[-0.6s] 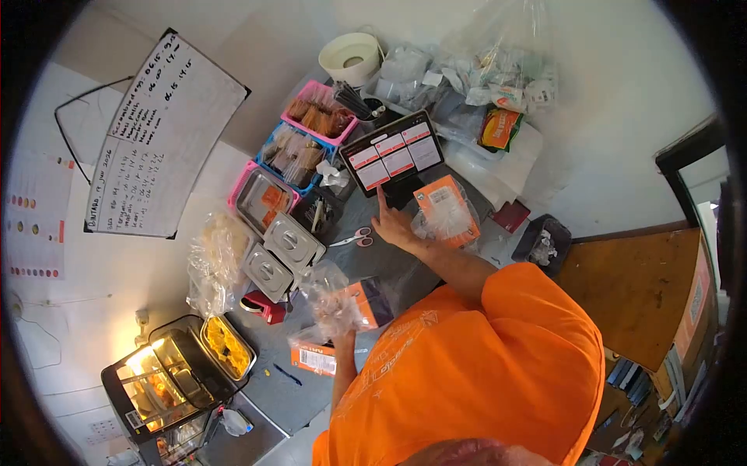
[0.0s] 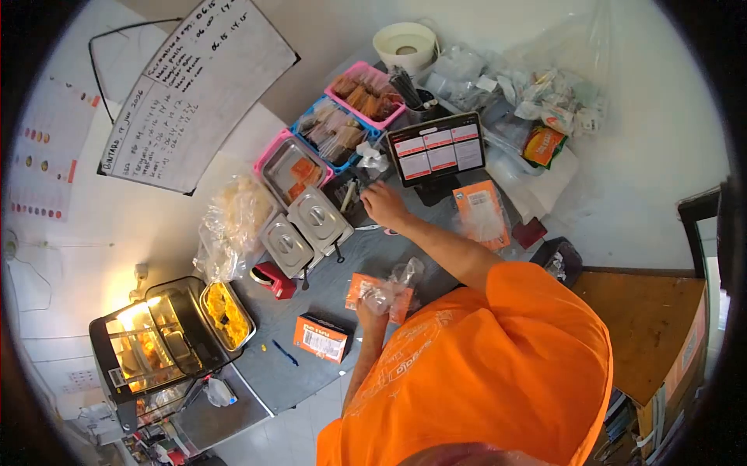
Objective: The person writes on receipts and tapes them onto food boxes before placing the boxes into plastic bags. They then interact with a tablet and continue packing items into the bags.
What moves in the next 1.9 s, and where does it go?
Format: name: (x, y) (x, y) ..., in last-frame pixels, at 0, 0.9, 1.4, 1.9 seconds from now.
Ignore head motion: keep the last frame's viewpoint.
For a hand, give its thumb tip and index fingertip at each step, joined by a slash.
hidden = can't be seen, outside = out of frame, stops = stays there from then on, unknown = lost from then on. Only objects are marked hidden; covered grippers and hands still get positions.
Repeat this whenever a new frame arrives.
clear plastic bag: (391, 288) (384, 308) (390, 316) (386, 315)
left hand: (384, 299)/(383, 293) (378, 318)/(382, 309) stops
right hand: (363, 200)/(364, 190) (339, 189)/(339, 187) (366, 269)/(367, 267) (394, 302)/(394, 299)

